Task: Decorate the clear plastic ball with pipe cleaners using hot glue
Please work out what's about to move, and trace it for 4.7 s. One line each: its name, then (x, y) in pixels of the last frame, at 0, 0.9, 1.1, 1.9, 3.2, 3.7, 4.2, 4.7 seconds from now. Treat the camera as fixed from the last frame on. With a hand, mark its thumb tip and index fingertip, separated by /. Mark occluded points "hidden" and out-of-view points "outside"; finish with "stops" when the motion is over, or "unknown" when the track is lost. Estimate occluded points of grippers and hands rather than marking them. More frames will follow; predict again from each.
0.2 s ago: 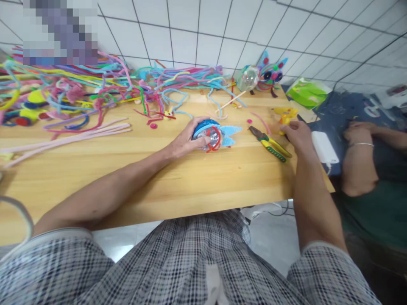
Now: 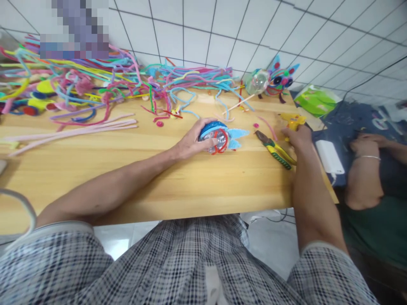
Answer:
yellow hot glue gun: (288, 123) (256, 142) (252, 142) (254, 141) stops
left hand: (219, 142)/(217, 121) (216, 140)/(217, 121) (217, 140)/(217, 121) (218, 143)/(218, 122) (218, 143)/(219, 122) (218, 145)/(217, 121) (217, 143)/(218, 135) (216, 142)/(219, 136)

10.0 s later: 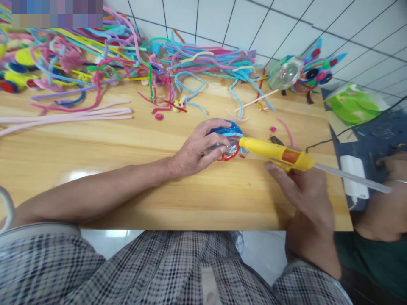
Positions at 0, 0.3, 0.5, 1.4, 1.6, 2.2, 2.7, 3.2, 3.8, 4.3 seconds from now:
yellow hot glue gun: (280, 154) (278, 154) (280, 154) (370, 107) (357, 114) (318, 134) stops
tiny red pipe cleaner piece: (242, 156) (242, 156) (242, 156) (242, 156) (242, 156) (242, 156) (250, 161) (262, 166) (255, 170) (254, 171)
left hand: (225, 152)/(231, 147) (225, 152)/(229, 147) (225, 152)/(230, 147) (224, 150)/(228, 144) (224, 148)/(227, 142) (223, 144)/(226, 137) (225, 147)/(228, 141) stops
right hand: (261, 164)/(259, 156) (262, 164)/(259, 157) (263, 163)/(261, 155) (339, 118)/(335, 121) unknown

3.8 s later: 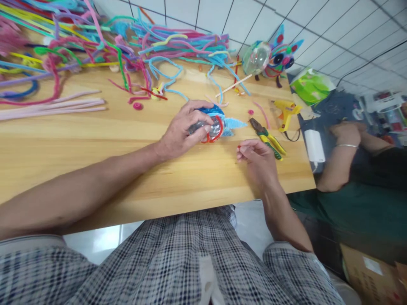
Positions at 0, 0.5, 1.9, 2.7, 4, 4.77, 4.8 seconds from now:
tiny red pipe cleaner piece: (239, 147) (238, 148) (233, 155) (234, 160) (236, 151) (220, 115) (220, 115)
right hand: (235, 147)/(239, 146) (233, 147)/(238, 146) (231, 156)/(231, 154) (231, 158)/(234, 158) (233, 148)/(239, 147) (221, 118)/(218, 117) (220, 118)/(218, 117)

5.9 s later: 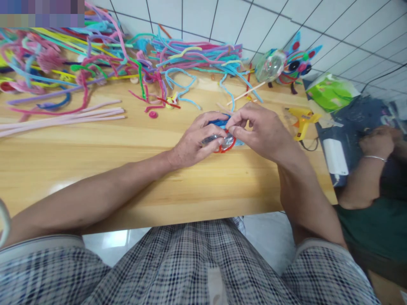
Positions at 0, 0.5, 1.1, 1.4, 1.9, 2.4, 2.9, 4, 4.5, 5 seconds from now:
right hand: (226, 129)/(227, 132) (238, 122)/(240, 122) (232, 137)/(224, 131) (230, 139)/(223, 131) (229, 141)/(223, 130) (228, 144)/(222, 129) (229, 143)/(223, 128) (229, 143)/(222, 126) (227, 144)/(219, 130) (226, 144)/(218, 131)

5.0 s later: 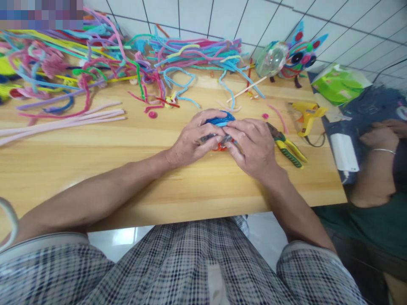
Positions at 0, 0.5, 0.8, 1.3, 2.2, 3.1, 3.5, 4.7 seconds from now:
clear plastic ball with blue and red pipe cleaners: (220, 131) (220, 131) (220, 131) (220, 130) (221, 130) (216, 126) (216, 125) (210, 127)
left hand: (221, 143)/(225, 137) (221, 142)/(224, 135) (220, 141)/(227, 132) (220, 140)/(227, 130) (219, 142)/(229, 130) (214, 129)/(221, 115) (214, 129)/(218, 112) (185, 90)/(183, 98)
right hand: (225, 142)/(217, 129) (223, 145)/(225, 121) (223, 145)/(224, 121) (225, 141)/(221, 121) (226, 142)/(224, 122) (254, 130)/(259, 117) (227, 142)/(231, 123) (212, 143)/(223, 118)

